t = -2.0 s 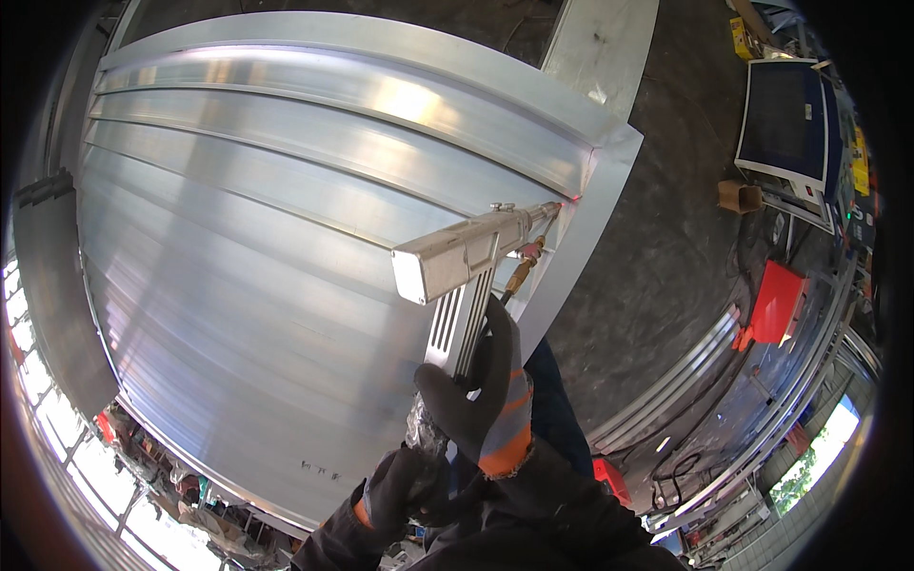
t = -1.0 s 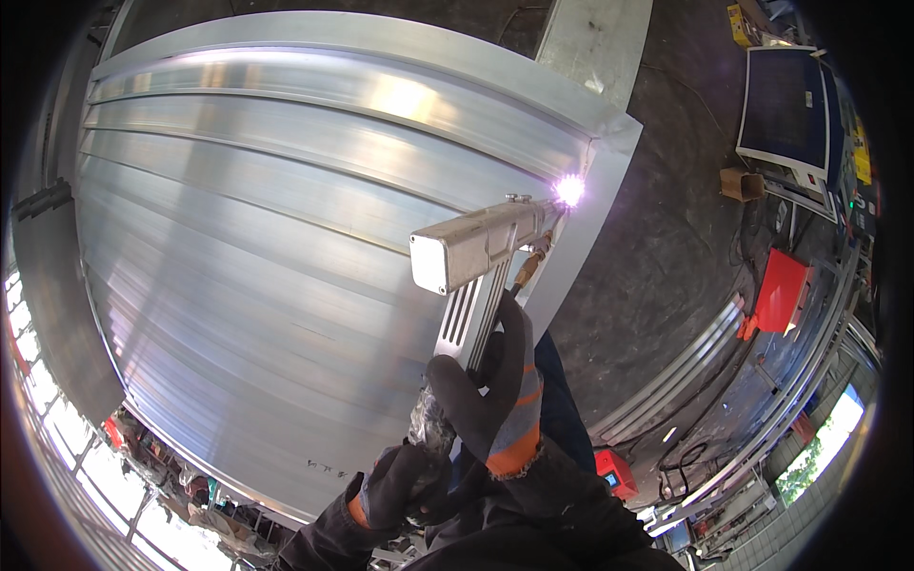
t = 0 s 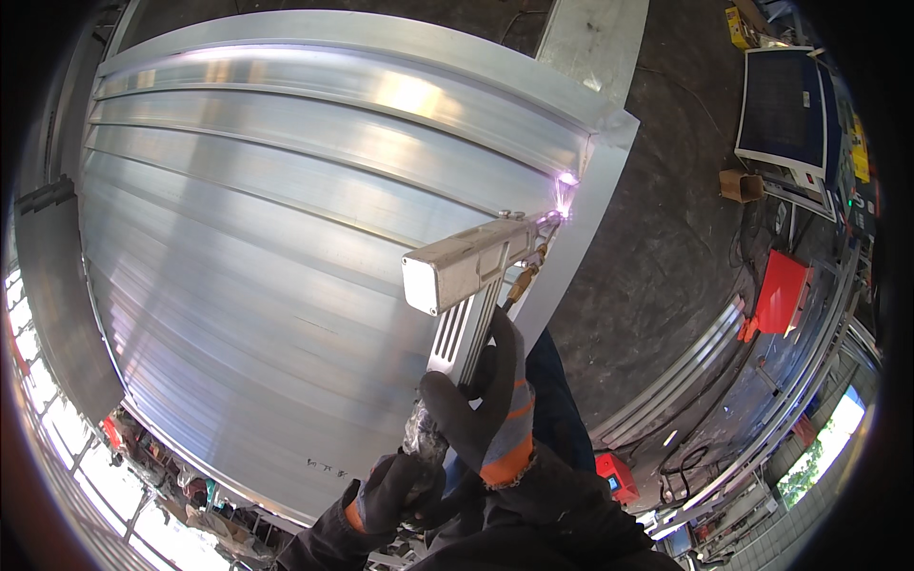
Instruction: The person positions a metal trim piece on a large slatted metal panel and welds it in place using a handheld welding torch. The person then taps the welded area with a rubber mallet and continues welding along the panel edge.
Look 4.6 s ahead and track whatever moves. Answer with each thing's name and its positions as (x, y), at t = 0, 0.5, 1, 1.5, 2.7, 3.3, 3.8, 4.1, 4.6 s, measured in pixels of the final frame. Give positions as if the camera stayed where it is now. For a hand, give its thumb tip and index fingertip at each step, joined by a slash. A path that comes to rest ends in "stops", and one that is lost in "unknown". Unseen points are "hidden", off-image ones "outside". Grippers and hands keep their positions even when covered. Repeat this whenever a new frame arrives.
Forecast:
silver handheld welding torch: (477, 276) (471, 289) (462, 298) (453, 304) (464, 295) (457, 308) (452, 321) (451, 327) (448, 333)
left hand: (417, 466)/(430, 493) (412, 470)/(419, 509) (409, 480)/(419, 511) (408, 480)/(432, 519) (414, 471)/(415, 510) (406, 481)/(411, 514) (401, 483)/(408, 519) stops
right hand: (434, 382)/(489, 303) (426, 395)/(483, 315) (417, 410)/(484, 326) (412, 417)/(475, 333) (425, 398)/(476, 325) (420, 411)/(469, 338) (413, 421)/(466, 349) (409, 429)/(463, 355) (404, 437)/(460, 362)

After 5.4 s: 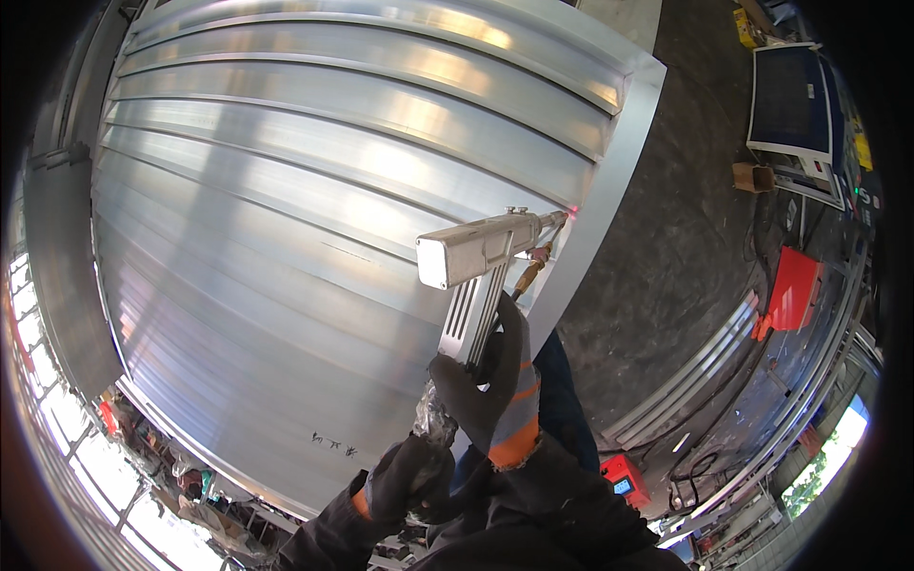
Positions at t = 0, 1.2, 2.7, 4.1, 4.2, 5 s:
silver handheld welding torch: (486, 261) (490, 265) (476, 297) (473, 297) (473, 297) (467, 308)
left hand: (417, 440)/(437, 486) (423, 439)/(433, 487) (419, 464)/(419, 506) (410, 454)/(421, 498) (408, 453)/(420, 497) (404, 459)/(416, 506)
right hand: (434, 368)/(503, 292) (440, 369)/(497, 296) (432, 398)/(489, 323) (427, 390)/(479, 325) (428, 389)/(480, 325) (428, 398)/(477, 335)

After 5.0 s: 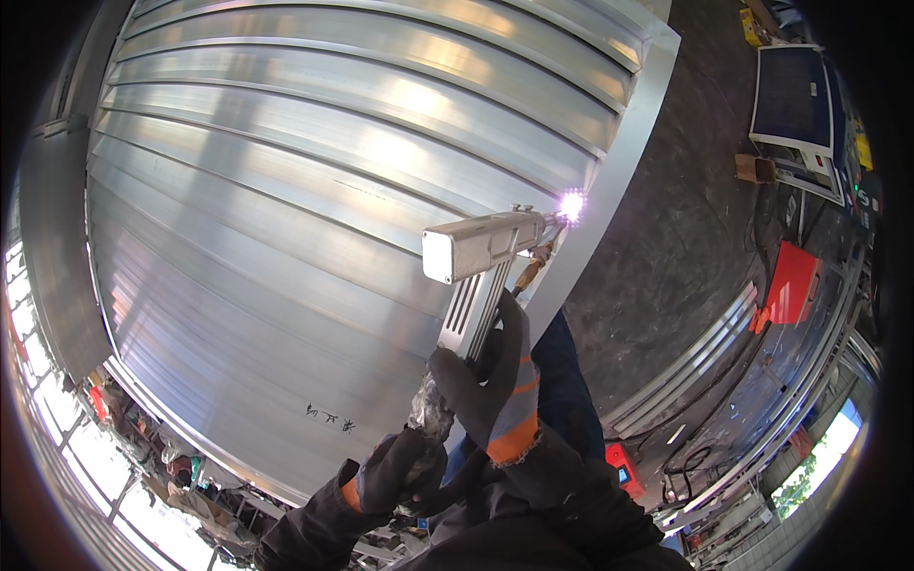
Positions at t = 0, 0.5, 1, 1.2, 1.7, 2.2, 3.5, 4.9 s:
silver handheld welding torch: (486, 258) (481, 269) (475, 281) (475, 285) (467, 297) (462, 306) (442, 329) (459, 308)
left hand: (411, 429)/(423, 485) (408, 437)/(417, 493) (406, 447)/(411, 497) (404, 448)/(409, 499) (403, 459)/(407, 507) (403, 467)/(406, 508) (430, 493)/(446, 523) (402, 465)/(420, 504)
right hand: (442, 357)/(496, 288) (434, 369)/(491, 295) (428, 378)/(484, 305) (425, 386)/(482, 311) (422, 396)/(484, 322) (417, 405)/(477, 331) (420, 441)/(464, 352) (412, 408)/(475, 335)

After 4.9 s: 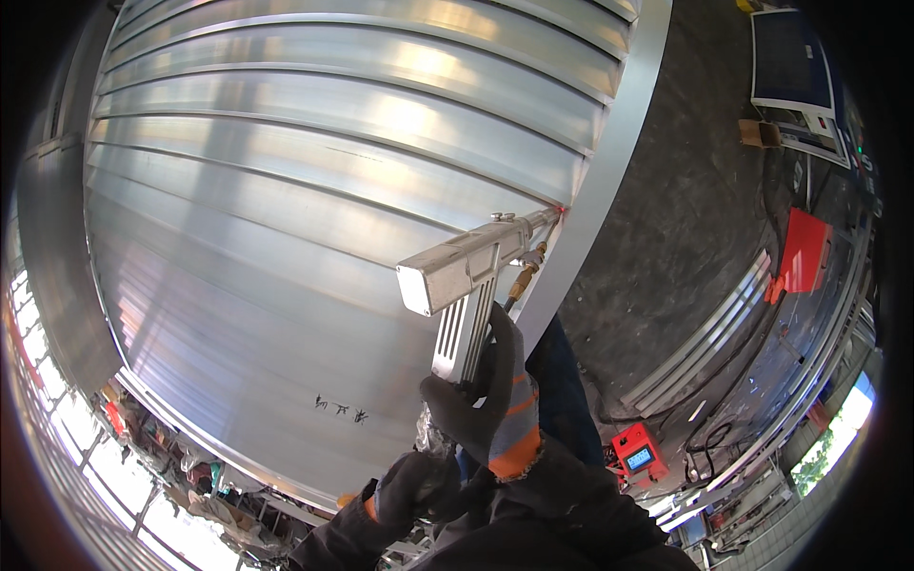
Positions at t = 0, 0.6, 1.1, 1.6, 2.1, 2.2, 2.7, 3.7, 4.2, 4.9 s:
silver handheld welding torch: (471, 277) (477, 276) (475, 282) (474, 290) (473, 298) (474, 300) (472, 308) (456, 322) (464, 311) (464, 313)
left hand: (419, 455)/(441, 497) (430, 455)/(441, 499) (428, 455)/(440, 500) (434, 462)/(443, 502) (434, 468)/(441, 503) (434, 469)/(441, 504) (436, 475)/(440, 509) (420, 478)/(432, 511) (429, 467)/(433, 508) (431, 470)/(431, 509)
right hand: (427, 389)/(490, 305) (441, 383)/(488, 305) (437, 388)/(483, 305) (436, 397)/(481, 319) (434, 404)/(481, 326) (434, 405)/(483, 327) (431, 413)/(487, 333) (419, 431)/(473, 348) (426, 410)/(478, 337) (428, 412)/(475, 340)

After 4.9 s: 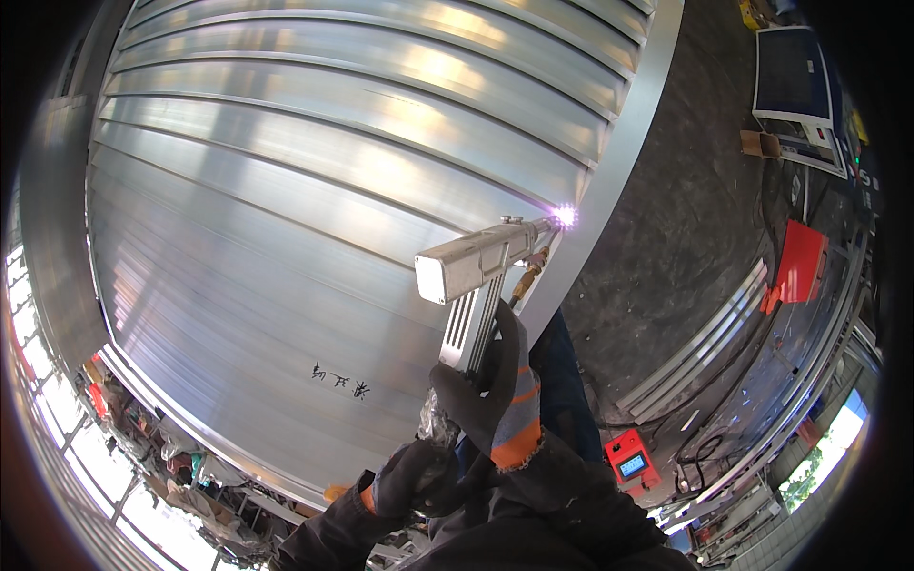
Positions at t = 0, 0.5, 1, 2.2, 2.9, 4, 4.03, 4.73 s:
silver handheld welding torch: (480, 273) (477, 283) (475, 292) (464, 312) (454, 321) (457, 310) (457, 310) (453, 315)
left hand: (435, 448)/(433, 492) (432, 453)/(430, 498) (428, 459)/(428, 501) (419, 472)/(416, 510) (402, 476)/(414, 508) (414, 463)/(419, 495) (415, 463)/(420, 495) (412, 464)/(411, 501)
right hand: (439, 375)/(492, 299) (434, 386)/(491, 309) (436, 390)/(493, 315) (419, 416)/(479, 340) (410, 424)/(467, 349) (416, 402)/(468, 337) (416, 402)/(468, 336) (410, 407)/(456, 340)

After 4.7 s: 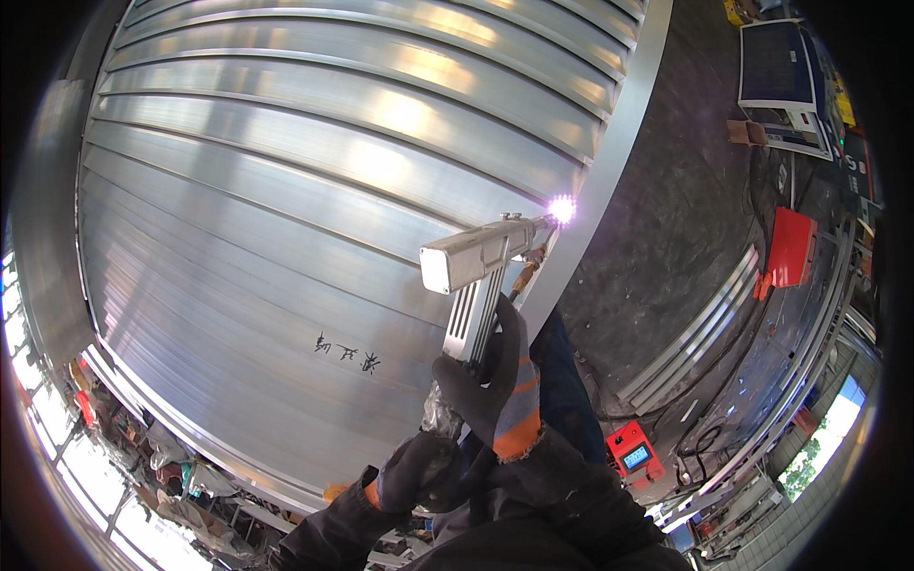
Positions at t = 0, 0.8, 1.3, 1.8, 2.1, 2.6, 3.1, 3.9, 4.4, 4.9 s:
silver handheld welding torch: (481, 266) (475, 280) (471, 291) (467, 299) (463, 305) (455, 312) (460, 300) (463, 304) (459, 314) (453, 324)
left hand: (438, 439)/(438, 481) (433, 447)/(430, 492) (428, 453)/(427, 499) (424, 458)/(427, 504) (421, 461)/(424, 506) (412, 473)/(425, 501) (415, 454)/(428, 491) (422, 457)/(425, 497) (422, 462)/(422, 502) (418, 469)/(416, 508)
right hand: (440, 365)/(486, 292) (436, 379)/(485, 304) (436, 385)/(483, 312) (426, 400)/(475, 326) (424, 406)/(472, 331) (414, 416)/(472, 336) (421, 398)/(466, 330) (426, 396)/(471, 331) (424, 406)/(461, 343) (417, 416)/(459, 349)

